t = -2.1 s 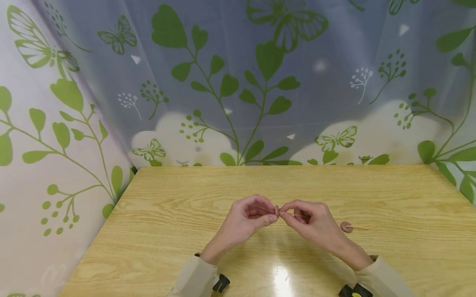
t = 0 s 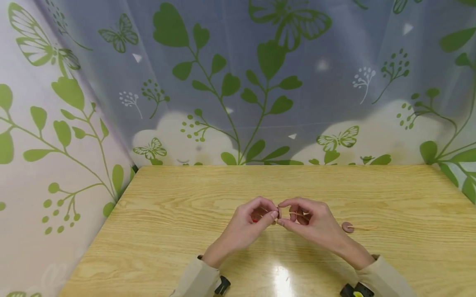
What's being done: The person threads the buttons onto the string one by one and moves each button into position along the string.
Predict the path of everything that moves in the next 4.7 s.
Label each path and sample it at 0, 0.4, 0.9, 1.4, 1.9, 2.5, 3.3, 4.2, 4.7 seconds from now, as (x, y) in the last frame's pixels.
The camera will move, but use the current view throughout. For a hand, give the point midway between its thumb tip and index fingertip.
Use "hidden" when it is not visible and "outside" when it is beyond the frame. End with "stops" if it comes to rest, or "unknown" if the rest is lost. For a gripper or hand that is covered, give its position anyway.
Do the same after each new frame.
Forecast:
brown round button: (279, 213) (280, 215) (281, 216) (282, 217) (284, 218) (287, 218) (291, 220) (296, 223) (301, 225)
thin yellow string: (300, 215) (299, 219) (298, 219) (291, 218) (291, 219) stops
left hand: (275, 211) (273, 211) (269, 209) (266, 208) (264, 206) (259, 205) (255, 202) (250, 201) (247, 199)
right hand: (278, 212) (278, 214) (278, 213) (278, 214) (280, 215) (283, 216) (286, 217) (292, 221) (296, 223)

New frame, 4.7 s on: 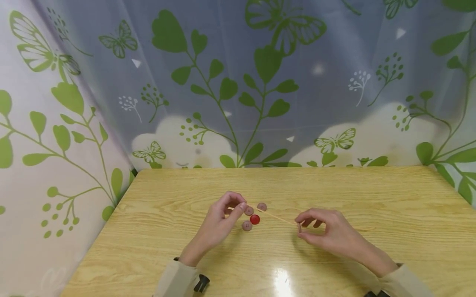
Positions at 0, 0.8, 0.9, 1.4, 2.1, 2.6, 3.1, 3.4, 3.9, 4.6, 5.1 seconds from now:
brown round button: (299, 227) (307, 231) (308, 231) (312, 232) (317, 231) (320, 231) (324, 231) (326, 231) (327, 231) (330, 229) (332, 230)
left hand: (245, 201) (243, 202) (243, 201) (242, 201) (241, 202) (239, 202) (238, 201) (238, 201) (237, 201) stops
right hand: (295, 225) (301, 227) (302, 228) (307, 229) (311, 229) (314, 229) (317, 229) (319, 229) (319, 230) (324, 229) (325, 230)

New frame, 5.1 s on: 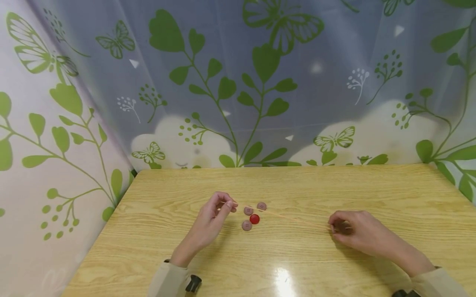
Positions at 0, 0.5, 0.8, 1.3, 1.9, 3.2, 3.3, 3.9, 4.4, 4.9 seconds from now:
thin yellow string: (293, 218) (293, 219) (292, 229) (295, 231) (293, 230) (281, 222) (280, 222) (287, 216) stops
left hand: (233, 200) (233, 201) (238, 204) (245, 206) (251, 207) (256, 207) (256, 207) (257, 210) stops
right hand: (325, 229) (324, 229) (323, 228) (317, 221) (294, 218) (262, 215) (262, 216) (268, 210) stops

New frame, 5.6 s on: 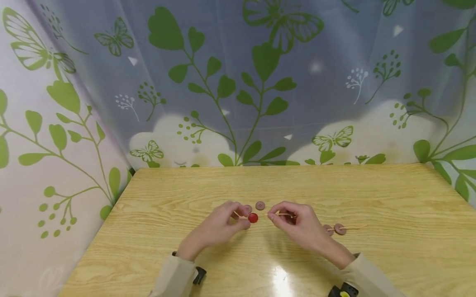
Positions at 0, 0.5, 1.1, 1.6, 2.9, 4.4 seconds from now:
brown round button: (245, 224) (245, 224) (245, 224) (245, 225) (249, 213) (261, 210)
left hand: (249, 216) (244, 222) (245, 224) (245, 223) (252, 211) (261, 209)

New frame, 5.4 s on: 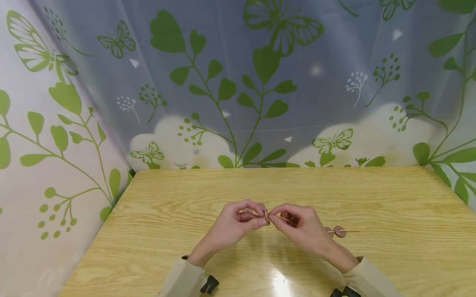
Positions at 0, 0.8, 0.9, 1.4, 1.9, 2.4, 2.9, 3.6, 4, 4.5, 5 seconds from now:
brown round button: (266, 215) (268, 218) (268, 218) (267, 217) (265, 218) (267, 218) (269, 220) (271, 222) (274, 222) (276, 222) (281, 223)
left hand: (264, 215) (265, 215) (265, 215) (264, 216) (263, 214) (264, 216) (262, 216) (259, 217) (256, 215) stops

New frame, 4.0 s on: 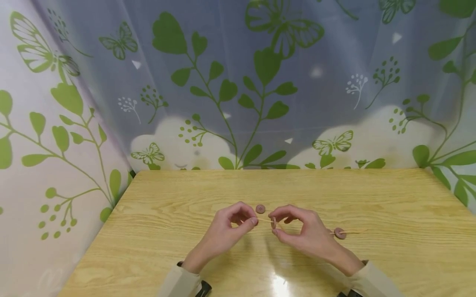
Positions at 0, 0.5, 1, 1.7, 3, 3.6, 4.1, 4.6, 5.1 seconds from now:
brown round button: (274, 224) (276, 223) (281, 224) (288, 228) (298, 235) (302, 234) (305, 232) (308, 233) (312, 232)
thin yellow string: (283, 227) (285, 228) (289, 227) stops
left hand: (256, 217) (255, 216) (253, 214) (251, 213) (248, 212) (246, 212) (244, 212) (241, 211) (238, 210)
right hand: (270, 219) (273, 219) (276, 220) (283, 225) (293, 232) (296, 231) (300, 229) (303, 230) (306, 230)

